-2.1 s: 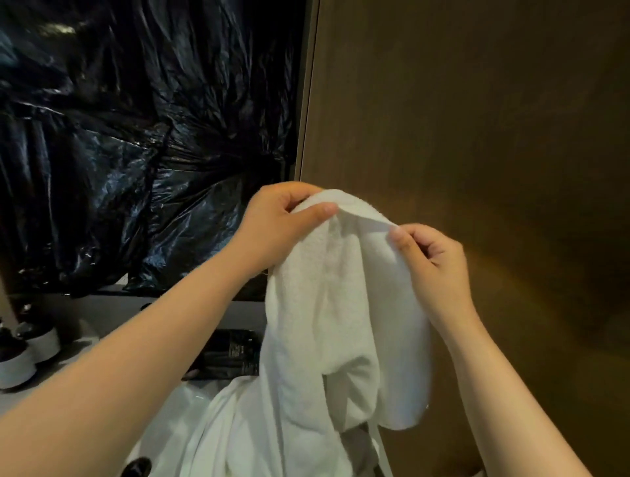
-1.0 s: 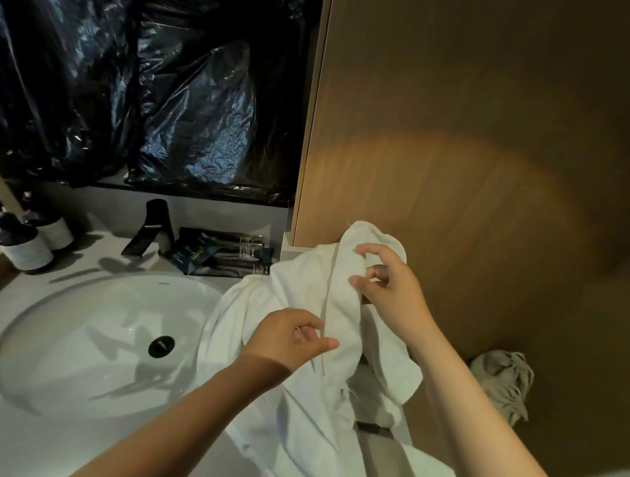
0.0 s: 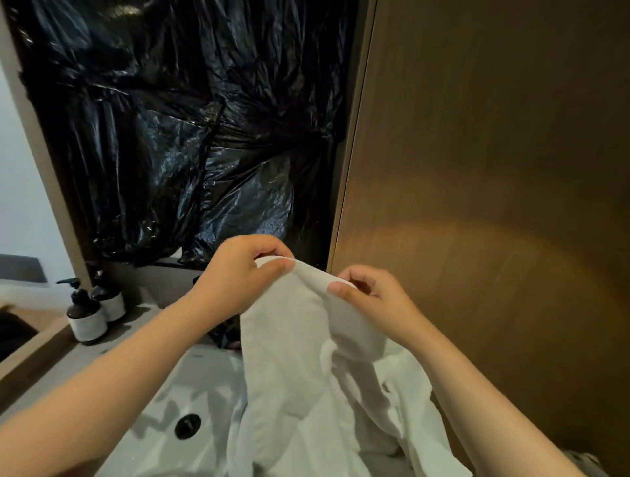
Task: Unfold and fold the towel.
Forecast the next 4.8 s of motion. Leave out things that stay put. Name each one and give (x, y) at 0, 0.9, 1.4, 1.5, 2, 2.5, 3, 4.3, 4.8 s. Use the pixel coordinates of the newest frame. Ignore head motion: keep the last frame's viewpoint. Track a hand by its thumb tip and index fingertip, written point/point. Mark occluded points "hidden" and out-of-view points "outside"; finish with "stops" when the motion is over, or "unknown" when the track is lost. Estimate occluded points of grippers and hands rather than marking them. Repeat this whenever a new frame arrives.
white hand towel: (320, 369) (333, 326) (346, 332) (348, 331) (365, 271) (334, 292) (351, 299) (392, 247) (381, 368)
left hand: (291, 260)/(293, 267) (311, 235)/(312, 214) (344, 228)/(347, 237) (345, 218)/(347, 225) (315, 105)/(318, 112) (309, 176)/(304, 157) (388, 197)/(381, 210) (339, 65)/(335, 82) (354, 254)/(336, 240)
right hand: (329, 284)/(335, 297) (380, 236)/(380, 253) (374, 239)/(378, 259) (383, 245)/(389, 268) (450, 199)/(441, 198) (436, 183)/(418, 194) (401, 174)/(389, 189) (515, 116)/(498, 139) (459, 283)/(457, 285)

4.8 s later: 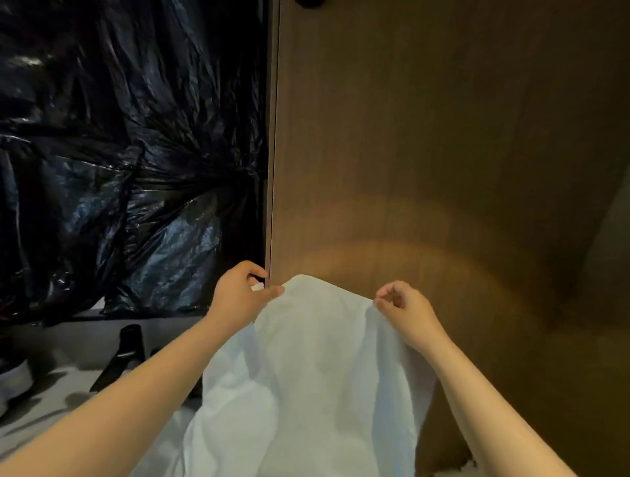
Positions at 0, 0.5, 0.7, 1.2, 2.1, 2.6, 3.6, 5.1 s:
white hand towel: (315, 388) (292, 425) (284, 432) (273, 436) (279, 431) (274, 432) (251, 410) (208, 342)
left hand: (283, 283)/(266, 272) (266, 410)/(256, 403) (257, 421)/(254, 413) (240, 420)/(235, 406) (247, 382)/(254, 370) (250, 378)/(255, 366) (224, 309)/(235, 295) (183, 175)/(199, 168)
right hand: (377, 298)/(376, 299) (349, 381)/(339, 378) (331, 383)/(324, 365) (313, 425)/(288, 397) (304, 371)/(301, 382) (278, 365)/(274, 370) (246, 303)/(239, 311) (299, 323)/(304, 341)

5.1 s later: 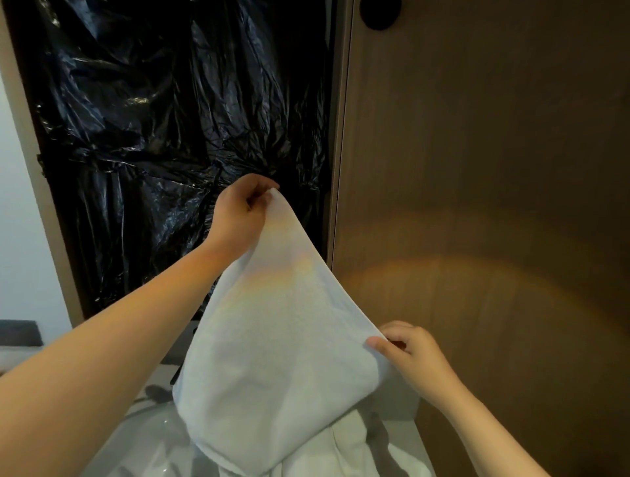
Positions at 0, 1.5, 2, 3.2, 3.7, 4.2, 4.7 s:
white hand towel: (281, 349) (344, 293) (339, 337) (349, 363) (397, 338) (433, 332) (419, 320)
left hand: (261, 193)/(275, 187) (234, 166)/(241, 157) (309, 210)/(310, 201) (369, 288)/(365, 298) (363, 297)/(335, 313) (332, 284)/(300, 300) (312, 239)/(280, 266)
right hand: (364, 338)/(369, 356) (457, 206)/(455, 207) (423, 254)/(424, 243) (385, 256)/(377, 268) (442, 188)/(439, 205) (505, 168)/(497, 181) (535, 187)/(524, 194)

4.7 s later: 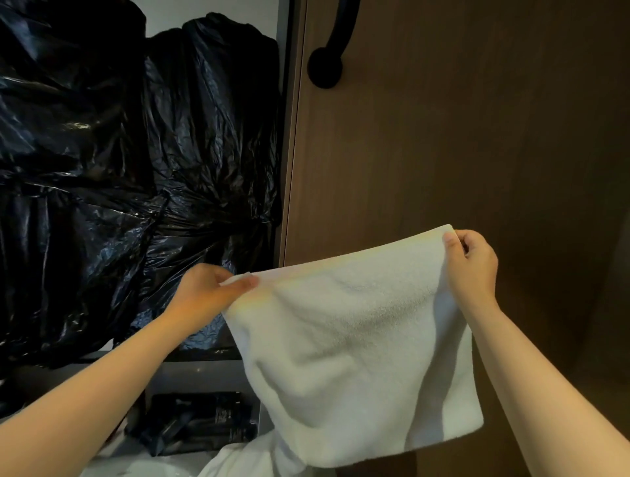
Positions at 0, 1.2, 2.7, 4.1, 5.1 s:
white hand towel: (359, 354) (307, 424) (354, 407) (350, 461) (346, 441)
left hand: (258, 275)/(224, 302) (314, 335)/(315, 321) (323, 343)/(310, 363) (238, 420)/(252, 414) (259, 414)/(259, 391)
right hand: (453, 231)/(445, 237) (341, 339)/(330, 329) (377, 265)/(378, 285) (409, 311)/(408, 323) (395, 301)/(392, 307)

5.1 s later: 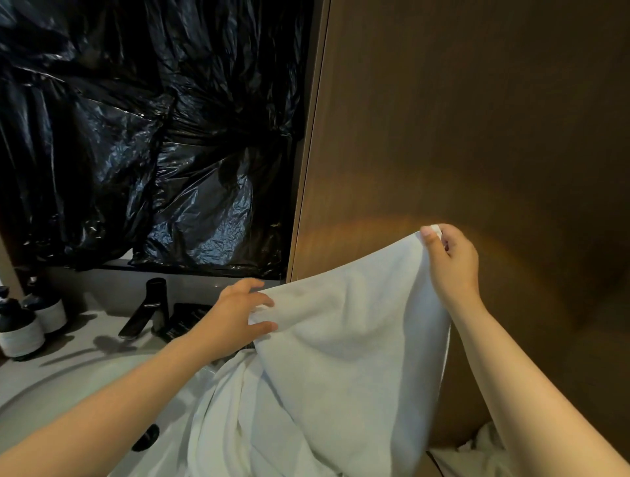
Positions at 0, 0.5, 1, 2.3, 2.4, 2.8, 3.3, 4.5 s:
white hand towel: (359, 354) (365, 320) (365, 246) (355, 282) (359, 282) (314, 362) (298, 384) (298, 390)
left hand: (275, 324)/(275, 305) (264, 252)/(233, 272) (274, 109)/(262, 101) (277, 152)/(276, 162) (285, 151)/(285, 158) (292, 270)/(294, 275) (279, 305)/(288, 301) (275, 310)/(291, 309)
right hand: (426, 227)/(421, 234) (472, 199)/(465, 213) (543, 129)/(519, 158) (482, 171)/(470, 196) (476, 159)/(464, 187) (347, 275)/(346, 283) (317, 308)/(308, 292) (298, 324)/(307, 321)

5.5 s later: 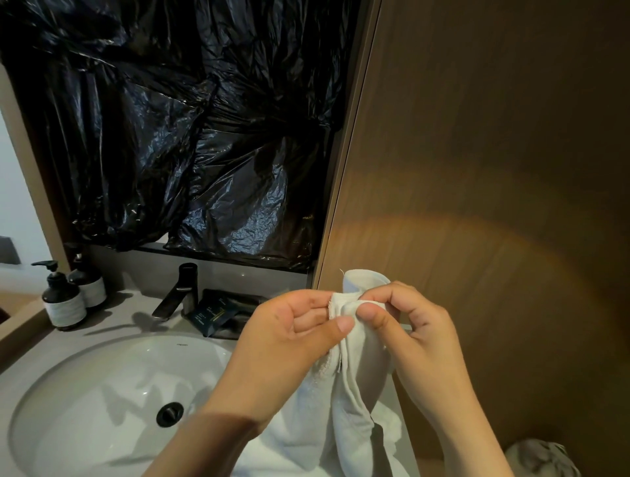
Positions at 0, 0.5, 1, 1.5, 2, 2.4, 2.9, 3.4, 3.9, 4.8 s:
white hand towel: (345, 393) (323, 358) (326, 288) (328, 269) (335, 274) (326, 292) (325, 306) (302, 422) (301, 473) outside
left hand: (351, 319)/(353, 301) (299, 260)/(302, 243) (287, 165)/(292, 146) (306, 138)/(313, 119) (329, 146)/(339, 131) (357, 170)/(351, 154) (302, 265)/(284, 276) (324, 341)/(314, 335) (271, 406)/(273, 405) outside/(248, 473)
right hand: (364, 305)/(352, 307) (399, 295)/(396, 318) (404, 205)/(398, 208) (409, 186)/(422, 174) (423, 199)/(430, 207) (386, 177)/(395, 198) (400, 179)/(398, 200) (422, 319)/(434, 356) (405, 406)/(415, 395) (291, 433)/(281, 421)

